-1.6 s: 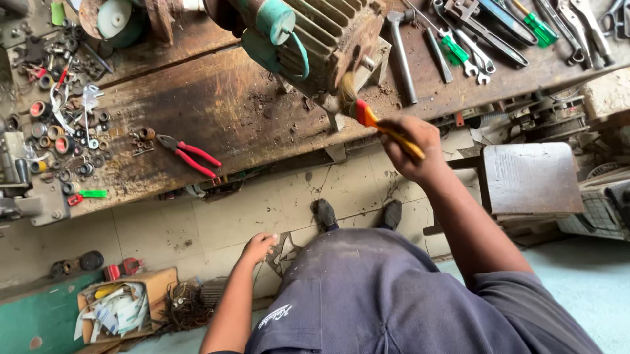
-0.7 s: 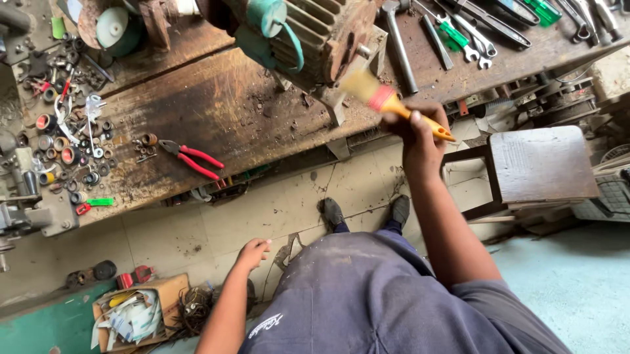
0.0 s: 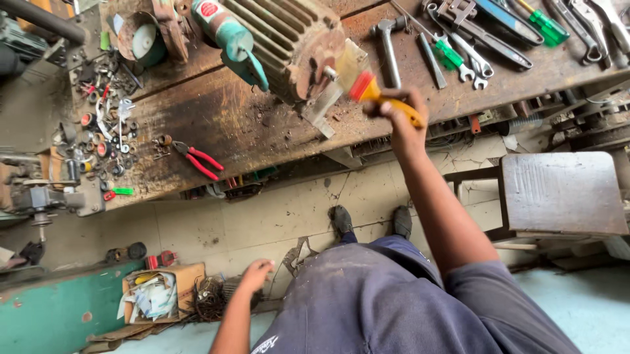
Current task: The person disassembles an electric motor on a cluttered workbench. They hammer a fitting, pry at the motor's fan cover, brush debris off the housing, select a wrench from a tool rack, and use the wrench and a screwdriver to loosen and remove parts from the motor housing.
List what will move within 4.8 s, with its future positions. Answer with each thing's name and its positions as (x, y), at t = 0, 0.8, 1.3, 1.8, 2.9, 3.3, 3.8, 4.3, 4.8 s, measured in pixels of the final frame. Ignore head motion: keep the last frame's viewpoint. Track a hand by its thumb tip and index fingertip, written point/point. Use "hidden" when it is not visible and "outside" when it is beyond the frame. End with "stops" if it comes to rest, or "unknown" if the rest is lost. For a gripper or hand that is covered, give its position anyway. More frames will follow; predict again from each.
paintbrush with orange handle: (376, 92) (369, 63) (368, 71) (345, 113) (490, 144) (531, 152) outside stops
left hand: (282, 255)/(280, 257) (309, 247)/(308, 247) (320, 233)/(319, 232) (350, 193)/(348, 185) (321, 228)/(321, 228) (295, 248)/(293, 253) (295, 238)/(295, 239) (308, 246)/(309, 249) (327, 300)/(324, 303)
right hand: (392, 112)/(392, 101) (402, 81)/(398, 66) (402, 80)/(392, 67) (365, 118)/(361, 103) (464, 186)/(463, 184) (533, 153)/(531, 148) (584, 82)/(610, 35) (444, 92)/(454, 76) (414, 97)/(425, 84)

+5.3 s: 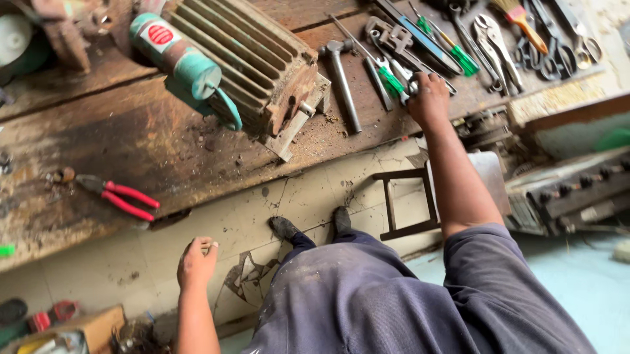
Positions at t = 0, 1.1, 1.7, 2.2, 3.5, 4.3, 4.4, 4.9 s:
left hand: (218, 244)/(210, 240) (297, 246)/(294, 248) (319, 294)/(318, 293) (323, 347)/(326, 346) (345, 330)/(352, 329) (339, 351)/(333, 345) outside/(336, 346) (332, 326)/(325, 320)
right hand: (410, 91)/(410, 69) (403, 137)/(404, 111) (464, 83)/(478, 68) (458, 87)/(468, 66) (378, 158)/(371, 143) (358, 186)/(347, 170) (362, 174)/(356, 157) (415, 112)/(420, 99)

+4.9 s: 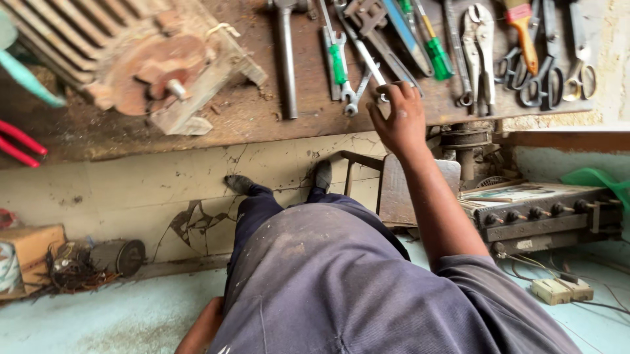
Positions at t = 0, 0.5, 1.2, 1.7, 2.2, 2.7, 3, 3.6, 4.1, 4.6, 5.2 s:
long silver ring spanner: hidden hidden hidden hidden hidden hidden hidden hidden (164, 157) (176, 176) (235, 284)
left hand: (245, 300)/(241, 291) (238, 293)/(238, 287) (237, 292)/(252, 285) (207, 220)/(212, 224) (208, 140)/(177, 120) (214, 129)/(180, 111) (217, 138)/(191, 118) (175, 182)/(188, 161) (203, 209)/(199, 200) (185, 196)/(176, 180) (194, 312)/(217, 302)
right hand: (371, 107)/(380, 93) (369, 114)/(379, 98) (278, 193)/(270, 177) (263, 202)/(261, 188) (195, 157)/(184, 133) (200, 128)/(191, 112) (206, 90)/(206, 80) (197, 76)/(196, 71) (206, 167)/(196, 163) (228, 171)/(216, 170) (295, 261)/(280, 243)

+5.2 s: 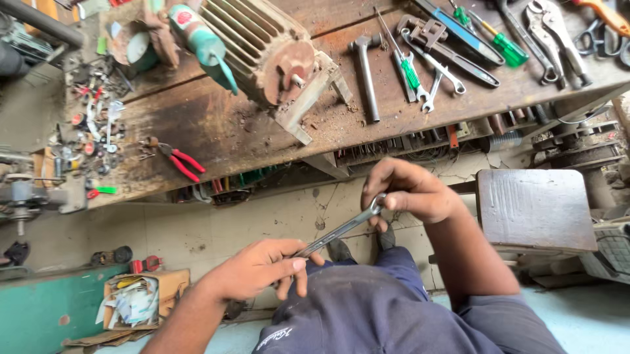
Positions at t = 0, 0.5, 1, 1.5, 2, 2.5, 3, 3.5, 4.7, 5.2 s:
long silver ring spanner: (337, 232) (265, 253) (199, 141) (190, 103) (251, 113) (284, 221) (275, 207) (289, 173) (280, 155) (283, 152)
left hand: (303, 260)/(320, 262) (262, 258)/(281, 241) (238, 184)/(249, 165) (236, 180)/(238, 145) (292, 159)/(297, 153) (287, 255)/(286, 257) (303, 240)/(305, 243) (319, 182)/(323, 180) (300, 169)/(296, 166) (300, 167)/(295, 164)
right hand: (389, 201)/(374, 189) (353, 193)/(345, 179) (296, 121)/(304, 102) (289, 111)/(296, 91) (283, 112)/(278, 87) (330, 212)/(329, 203) (290, 219)/(293, 213) (313, 177)/(311, 167) (303, 164)/(301, 149) (308, 170)/(304, 152)

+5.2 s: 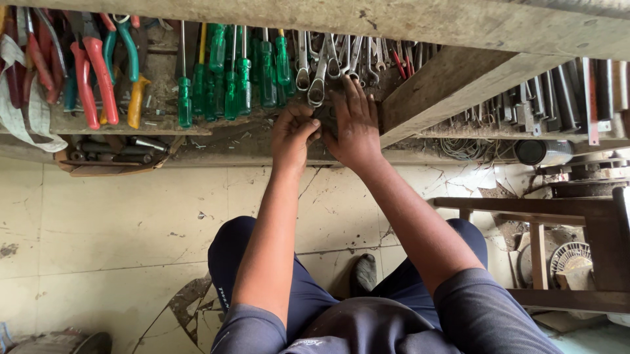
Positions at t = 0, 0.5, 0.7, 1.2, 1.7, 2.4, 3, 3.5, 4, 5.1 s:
silver offset ring spanner: hidden hidden hidden hidden hidden hidden (344, 40) (350, 112) (358, 147) outside
left hand: (317, 118)/(309, 110) (309, 111)/(305, 101) (308, 110)/(306, 102) (313, 110)/(310, 99) (316, 110)/(312, 97) (330, 114)/(315, 91) (339, 101)/(336, 90) (343, 130)/(352, 112) (357, 166)/(366, 147) unknown
right hand: (324, 130)/(334, 91) (323, 149)/(335, 110) (331, 127)/(348, 91) (337, 115)/(365, 88) (335, 115)/(355, 79) (317, 73)/(327, 39) (359, 68)/(354, 62) (375, 174)/(371, 169) (390, 192)/(390, 190) outside

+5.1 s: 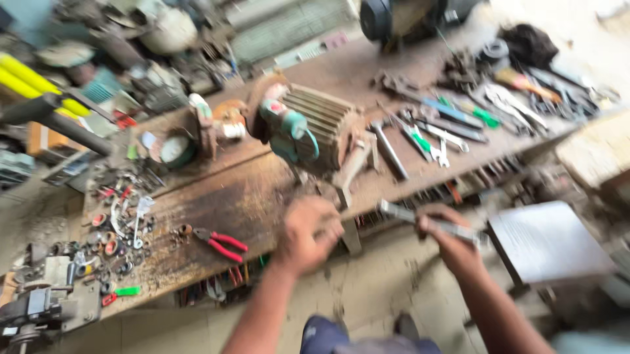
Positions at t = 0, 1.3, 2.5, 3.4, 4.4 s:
silver offset ring spanner: (433, 224) (358, 185) (357, 186) (350, 182) (340, 197)
left hand: (339, 226)/(332, 212) (279, 110)/(283, 99) (278, 112)/(283, 101) (281, 115)/(277, 98) (349, 193)/(344, 180)
right hand: (423, 225)/(417, 217) (347, 179)/(351, 180) (346, 179)/(351, 184) (337, 179)/(343, 178) (344, 190)/(345, 168)

